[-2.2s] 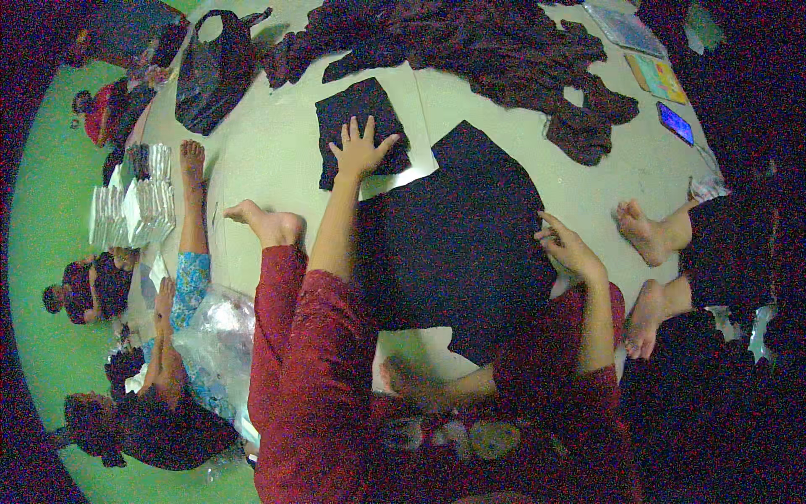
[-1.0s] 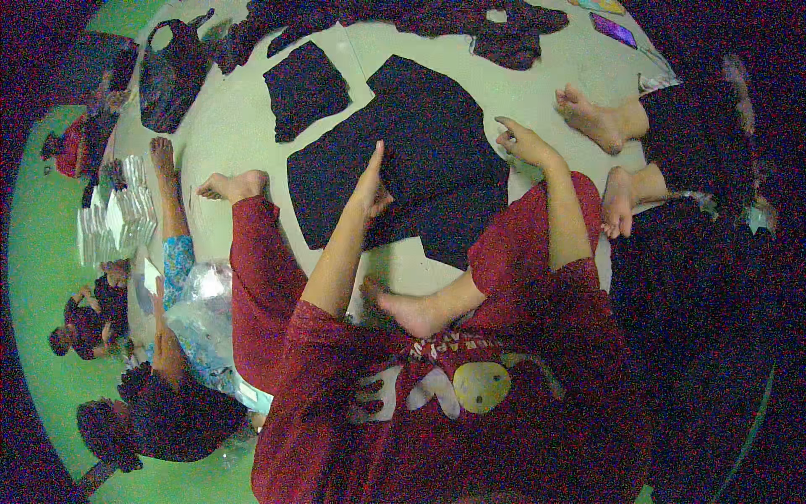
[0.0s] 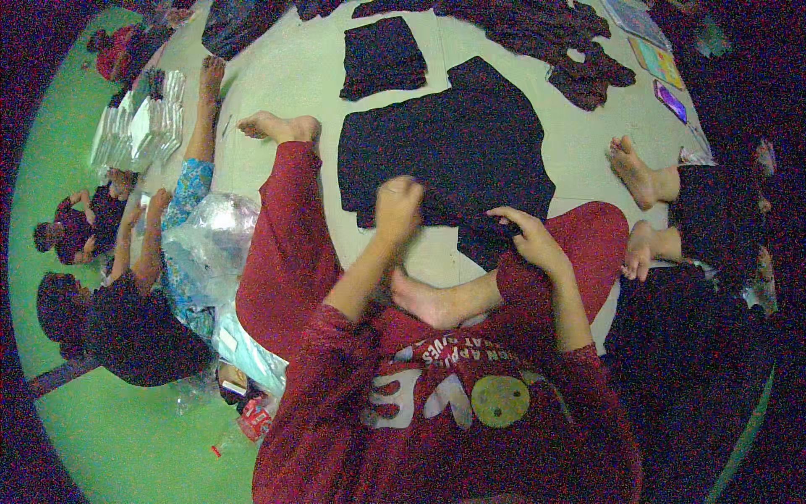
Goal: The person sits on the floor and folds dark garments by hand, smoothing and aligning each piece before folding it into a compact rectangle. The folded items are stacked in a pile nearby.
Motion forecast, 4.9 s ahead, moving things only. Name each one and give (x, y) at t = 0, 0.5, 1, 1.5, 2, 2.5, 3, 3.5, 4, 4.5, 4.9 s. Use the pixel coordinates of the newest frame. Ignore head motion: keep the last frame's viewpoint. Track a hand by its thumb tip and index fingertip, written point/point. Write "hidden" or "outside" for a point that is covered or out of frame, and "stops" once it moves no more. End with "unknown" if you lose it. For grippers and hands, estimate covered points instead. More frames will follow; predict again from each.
black T-shirt: (447, 157) (445, 161) (440, 153) (442, 144) (462, 135) (445, 143) (438, 155) (433, 164) (439, 162) (443, 157) (429, 158)
left hand: (415, 202)/(414, 188) (346, 214)/(353, 209) (348, 169)/(337, 165) (353, 150)/(347, 139) (449, 64)/(444, 75) (487, 149)/(503, 132) (458, 124)/(465, 115) (335, 143)/(337, 130) (483, 168)/(486, 150) (507, 158)/(500, 135) (387, 152)/(383, 136)
right hand: (518, 239)/(491, 213) (527, 227)/(502, 212) (519, 135)/(508, 107) (519, 183)/(505, 165) (524, 182)/(510, 156) (539, 140)/(527, 115) (503, 146)/(485, 124) (502, 160)/(497, 120) (520, 157)/(528, 115) (533, 120)/(534, 94) (491, 139)/(483, 117)

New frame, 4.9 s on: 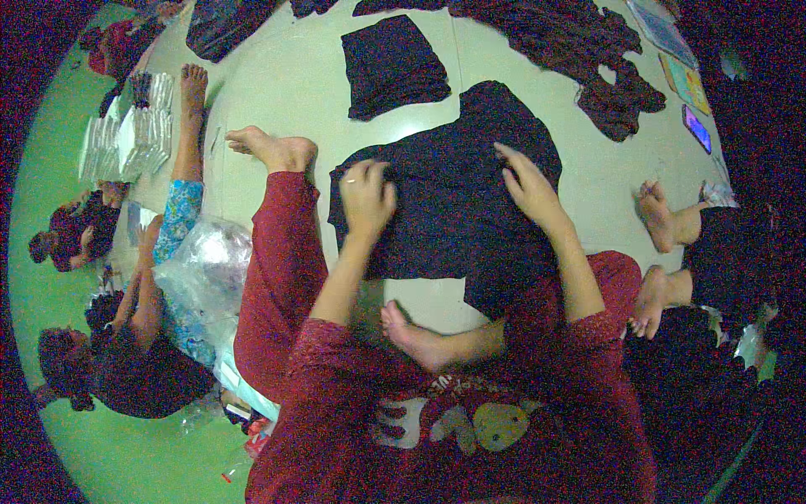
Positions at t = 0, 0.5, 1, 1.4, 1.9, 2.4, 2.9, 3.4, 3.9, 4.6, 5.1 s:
black T-shirt: (435, 195) (440, 194) (452, 196) (548, 192) (531, 185) (519, 180) (403, 63) (406, 70) stops
left hand: (388, 182)/(384, 164) (346, 180)/(343, 162) (338, 176)/(329, 175) (526, 150)/(512, 148) (529, 193)/(519, 161) (483, 149)/(470, 138) (401, 39)/(373, 20) (466, 137)/(457, 125) (487, 303)/(491, 289) (504, 265)/(501, 255) (358, 235)/(358, 220)
right hand: (505, 174)/(498, 148) (514, 213)/(504, 178) (550, 174)/(544, 144) (588, 173)/(585, 143) (563, 179)/(563, 152) (563, 181)/(564, 158) (565, 197)/(559, 164) (562, 190)/(560, 163) (572, 186)/(573, 159) (508, 284)/(506, 235) (547, 277)/(532, 244)

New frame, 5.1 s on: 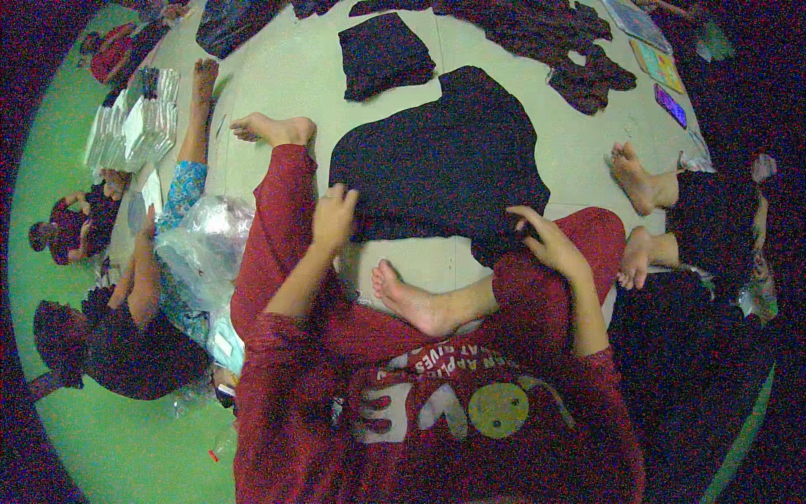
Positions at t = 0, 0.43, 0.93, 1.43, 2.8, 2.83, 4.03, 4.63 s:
black T-shirt: (438, 170) (438, 141) (430, 9) (469, 103) (456, 179) (455, 179) (455, 162) (454, 151)
left hand: (350, 210)/(350, 196) (310, 132)/(317, 121) (191, 33)/(194, 15) (311, 32)/(319, 21) (387, 135)/(383, 135) (385, 135)/(380, 134) (369, 219)/(377, 209) (366, 170)/(356, 163)
right hand: (528, 242)/(511, 209) (557, 128)/(530, 104) unknown

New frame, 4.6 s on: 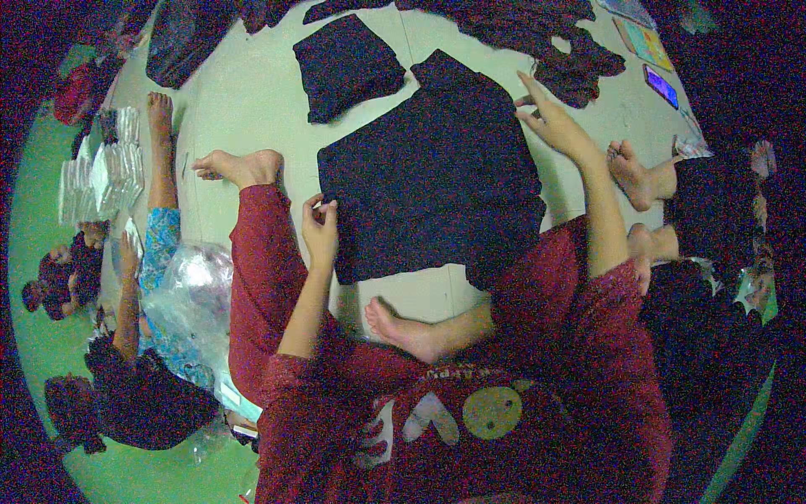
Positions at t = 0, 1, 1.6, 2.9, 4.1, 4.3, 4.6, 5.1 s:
black T-shirt: (431, 164) (435, 159) (464, 144) (425, 210) (483, 182) (513, 184) (495, 183) (482, 191)
left hand: (333, 204)/(322, 197) (419, 87)/(401, 89) (471, 104)/(471, 89) (330, 202)/(328, 186) (473, 145)/(453, 142) (516, 153)/(492, 133) (517, 187)/(505, 154) (451, 174)/(429, 162)
right hand: (518, 123)/(515, 81) (545, 209)/(514, 179) (579, 180)/(551, 150) (535, 214)/(511, 173) (545, 160)/(560, 108) (553, 158)/(575, 112) (541, 164)/(552, 121) (544, 172)/(549, 133)

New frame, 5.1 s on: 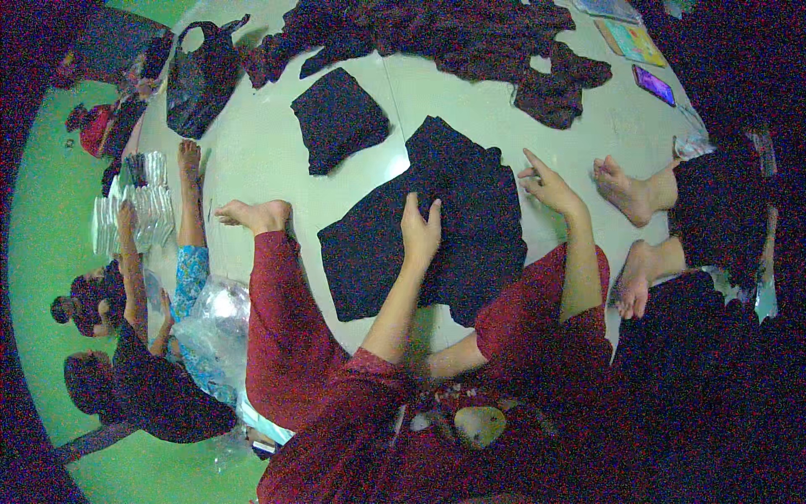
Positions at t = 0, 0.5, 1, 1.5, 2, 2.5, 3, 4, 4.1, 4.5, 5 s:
black T-shirt: (463, 208) (327, 111) (332, 118) (335, 131) stops
black T-shirt: hidden (418, 239) (418, 239) (416, 243) (421, 241) (409, 255) (413, 252) (409, 253) (408, 251) (410, 246) (421, 241)
left hand: (435, 197)/(418, 189) (305, 83)/(289, 64) (362, 120)/(343, 100) (446, 334)/(448, 325) (404, 234)/(413, 240) (457, 344)/(461, 333) (372, 310)/(373, 301) (330, 281)/(322, 276) (328, 279)/(320, 272) (359, 220)/(353, 210) (419, 159)/(410, 154)
right hand: (521, 183)/(521, 148) (501, 212)/(495, 175) (499, 216)/(494, 182) (504, 208)/(505, 177) (523, 209)/(521, 177) (454, 332)/(446, 298) (487, 331)/(464, 315) (477, 265)/(461, 236) (481, 268)/(464, 244) (490, 268)/(475, 243) (482, 272)/(471, 245)

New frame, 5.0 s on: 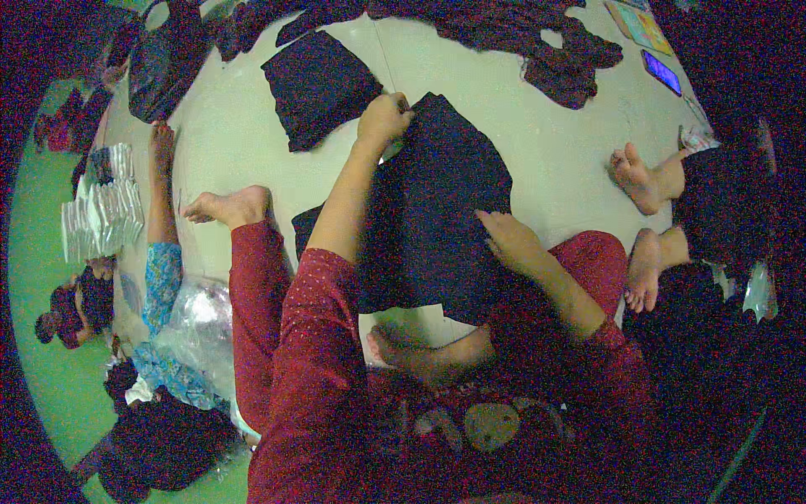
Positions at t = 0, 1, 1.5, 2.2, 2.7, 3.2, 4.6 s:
black T-shirt: (422, 208) (406, 220) (415, 218) (404, 214) (408, 210) (404, 234) (473, 218)
left hand: (413, 116)/(402, 111) (455, 216)/(455, 201) (449, 148)/(443, 137) (477, 193)/(475, 181) (337, 212)/(334, 199) (297, 246)/(303, 231) (516, 224)/(500, 194)
right hand: (491, 239)/(478, 210) (509, 219)/(489, 194) (515, 181)/(495, 151) (482, 202)/(467, 168) (493, 176)/(465, 158) (511, 208)/(488, 187) (525, 193)/(518, 163)

